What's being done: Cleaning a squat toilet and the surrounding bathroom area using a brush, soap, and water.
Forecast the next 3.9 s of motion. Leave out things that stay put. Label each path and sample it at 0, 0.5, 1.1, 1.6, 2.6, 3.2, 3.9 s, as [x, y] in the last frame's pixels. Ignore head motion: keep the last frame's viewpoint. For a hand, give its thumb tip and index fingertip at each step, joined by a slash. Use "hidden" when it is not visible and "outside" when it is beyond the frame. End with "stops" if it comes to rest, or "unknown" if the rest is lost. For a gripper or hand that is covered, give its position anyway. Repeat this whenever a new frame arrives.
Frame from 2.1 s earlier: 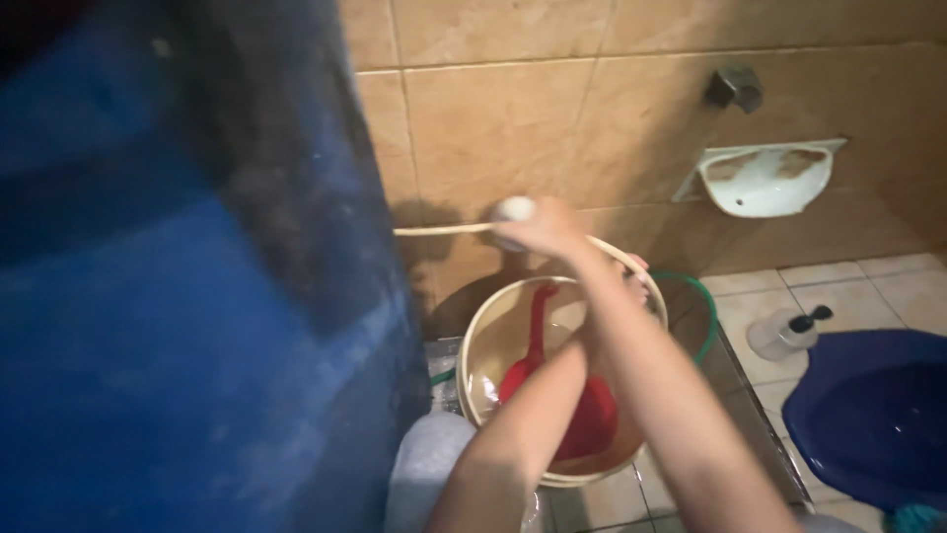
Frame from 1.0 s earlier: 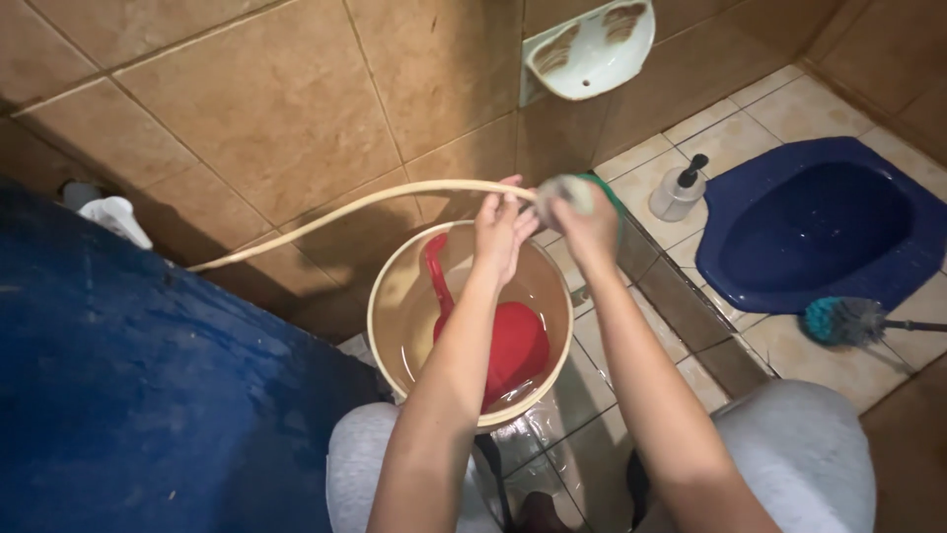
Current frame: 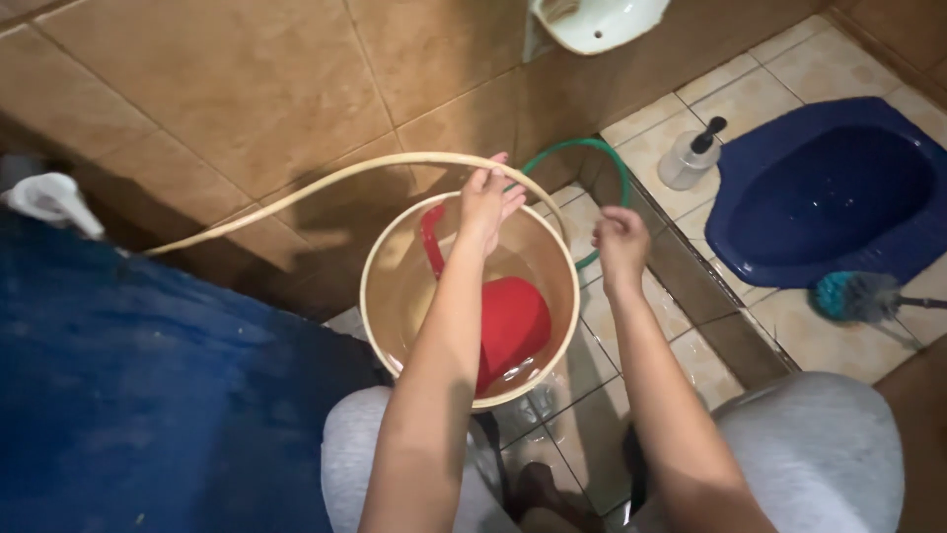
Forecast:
pale round sponge: hidden hidden hidden hidden [588, 309] [642, 223] [630, 154]
thin cream hose: [377, 161] [366, 170] [377, 176] [369, 180] [366, 192] stops
green hose: [592, 142] [592, 142] [592, 142] [646, 116] [612, 226] [601, 195] [574, 156]
left hand: [498, 168]/[504, 156] [486, 167]/[496, 163] [477, 158]/[486, 165] [478, 164]/[491, 177] [579, 184]/[570, 171] [568, 169]/[577, 164] [546, 135]/[563, 138]
right hand: [600, 221]/[602, 215] [621, 218]/[618, 213] [554, 275]/[565, 272] [588, 246]/[586, 243] [576, 306]/[584, 300] [643, 232]/[668, 214] [615, 150]/[642, 141]

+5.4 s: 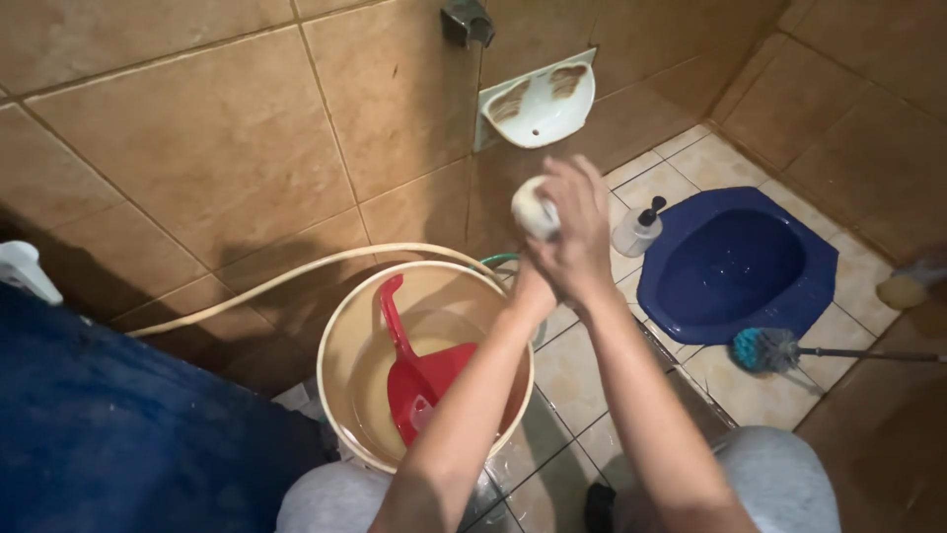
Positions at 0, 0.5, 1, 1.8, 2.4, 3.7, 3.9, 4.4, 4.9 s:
pale round sponge: [534, 207] [578, 223] [573, 168] [566, 182] [544, 252] [566, 296] [529, 272] [538, 269] [536, 288]
green hose: [503, 259] [509, 259] [580, 307] [575, 303] [503, 240] [542, 296] [503, 275] [517, 286] [539, 323]
left hand: [584, 245]/[573, 212] [572, 252]/[571, 228] [569, 245]/[566, 235] [563, 238]/[563, 236] [471, 210]/[490, 209] [422, 205]/[456, 241] [417, 214]/[451, 246] [432, 212]/[462, 248] [486, 214]/[522, 234]
right hand: [530, 230]/[545, 183] [557, 235]/[596, 194] [547, 159]/[583, 162] [556, 161]/[560, 158] [531, 246]/[561, 238] [558, 282]/[570, 285] [528, 270]/[546, 265] [534, 267]/[553, 261] [528, 265]/[535, 263]

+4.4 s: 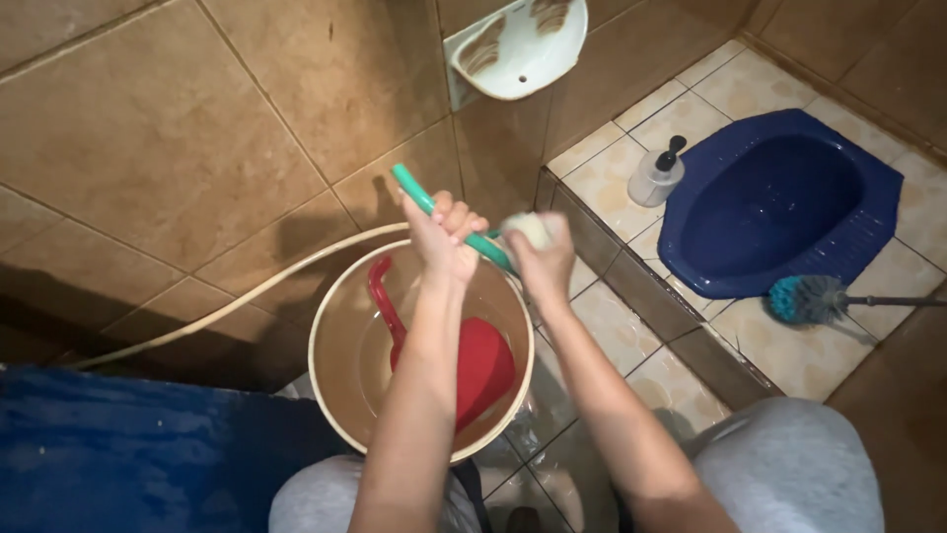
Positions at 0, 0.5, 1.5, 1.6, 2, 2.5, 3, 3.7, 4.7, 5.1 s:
pale round sponge: [525, 232] [525, 252] [585, 274] [611, 270] [577, 236] [665, 137] [629, 238] [591, 200] [593, 283] [578, 231]
green hose: [496, 255] [526, 290] [534, 266] [539, 232] [539, 206] [612, 149] [616, 125] [548, 149] [540, 163] [545, 161]
left hand: [398, 185]/[433, 220] [460, 180]/[503, 197] [436, 158]/[464, 152] [433, 160]/[457, 150] [408, 176]/[426, 162] [480, 211]/[427, 200] [585, 199]/[586, 181] [557, 202]/[578, 181] [540, 182]/[562, 163] [536, 174]/[560, 157]
right hand: [521, 231]/[542, 222] [513, 229]/[523, 225] [595, 255]/[592, 254] [625, 254]/[623, 252] [611, 210]/[579, 212] [652, 102]/[638, 101] [607, 247]/[595, 217] [564, 196]/[594, 177] [577, 270]/[591, 257] [595, 214]/[586, 207]

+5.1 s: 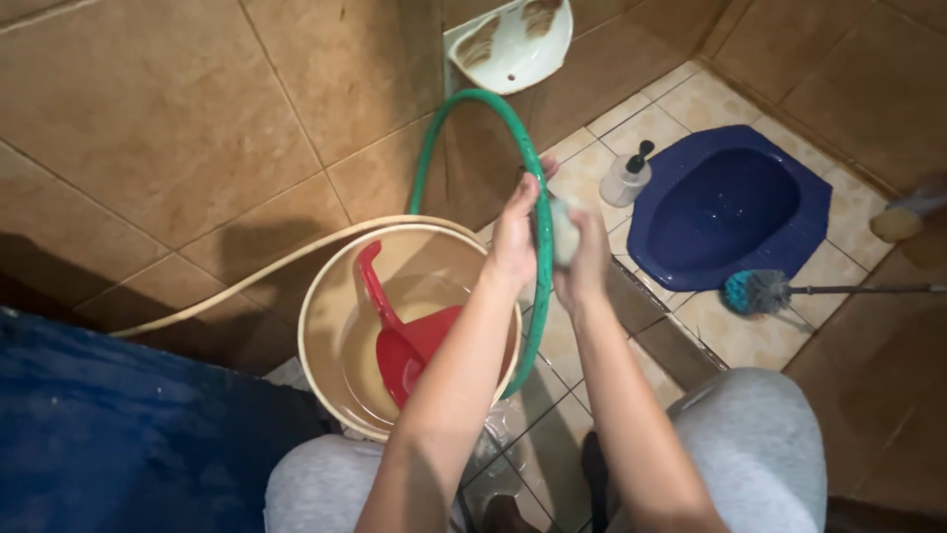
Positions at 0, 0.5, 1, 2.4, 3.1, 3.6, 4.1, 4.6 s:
pale round sponge: [562, 231] [553, 214] [539, 187] [332, 162] [120, 315] [118, 305] [155, 298] [231, 199]
green hose: [533, 163] [524, 165] [521, 143] [390, 217] [382, 199] [418, 187] [431, 194] [443, 185]
left hand: [525, 175]/[546, 160] [539, 214]/[542, 186] [551, 216]/[551, 192] [487, 216]/[482, 201] [388, 217]/[413, 222] [450, 219]/[447, 201] [450, 216]/[447, 200] [469, 206]/[460, 192]
right hand: [579, 215]/[570, 209] [546, 216]/[568, 183] [528, 196]/[549, 166] [333, 171]/[318, 155] [21, 340]/[43, 340] outside/[2, 343] [32, 357]/outside [170, 205]/[146, 189]

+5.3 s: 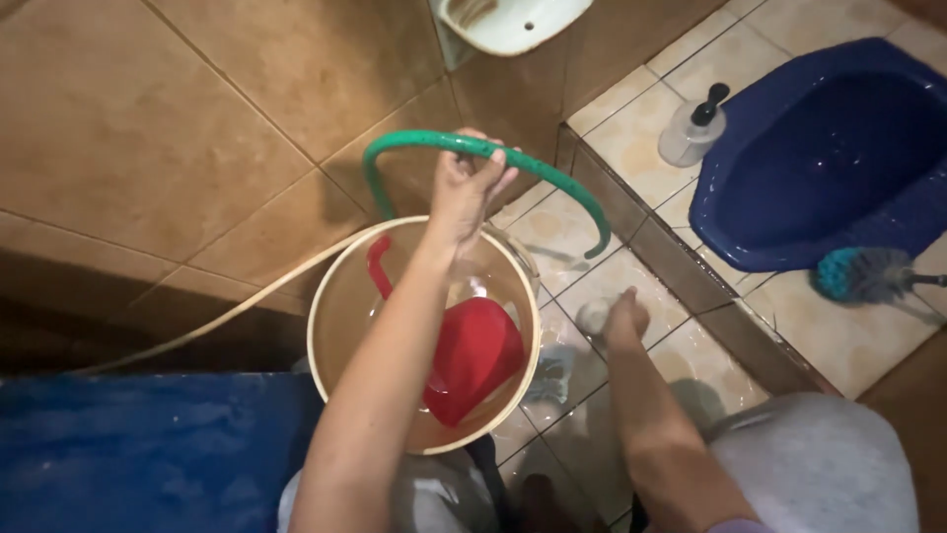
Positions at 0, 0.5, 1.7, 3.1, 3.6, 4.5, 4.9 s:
pale round sponge: [595, 317] hidden [598, 364] stops
thin cream hose: [296, 271] [296, 271] [296, 271] [305, 246] [304, 204] [318, 224] [377, 215]
green hose: [481, 148] [470, 136] [260, 27] [314, 7] [451, 47] [482, 74] [381, 153]
left hand: [501, 157]/[482, 139] [490, 148]/[477, 126] [316, 230]/[328, 241] [334, 209]/[338, 206] [341, 186]/[347, 182] [328, 206]/[325, 215] [546, 169]/[546, 151]
right hand: [631, 286]/[619, 299] [571, 229]/[566, 235] [426, 165]/[425, 167] [465, 160]/[466, 162] [541, 212]/[535, 214] [544, 213]/[541, 211] [561, 184]/[564, 179]

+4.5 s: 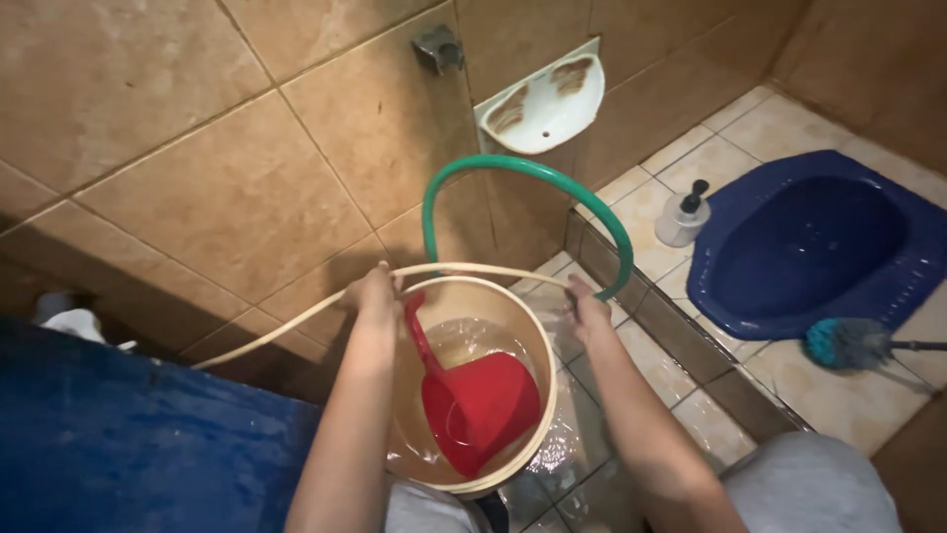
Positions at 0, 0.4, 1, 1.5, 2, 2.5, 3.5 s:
thin cream hose: [377, 278] [437, 269] [467, 270] [459, 271] [455, 272] [455, 272] [382, 304]
green hose: [518, 166] [433, 224] [435, 227] [443, 214] [436, 220] [432, 221] [389, 276]
left hand: [385, 265]/[380, 273] [577, 238]/[576, 224] [552, 245]/[550, 241] [561, 238]/[563, 245] [570, 242]/[570, 248] [568, 241]/[570, 248] [562, 246]/[559, 256]
right hand: [569, 281]/[565, 280] [586, 254]/[587, 250] [610, 249]/[632, 231] [620, 233]/[623, 233] [608, 233]/[606, 227] [602, 230]/[606, 228] [557, 249]/[560, 247]

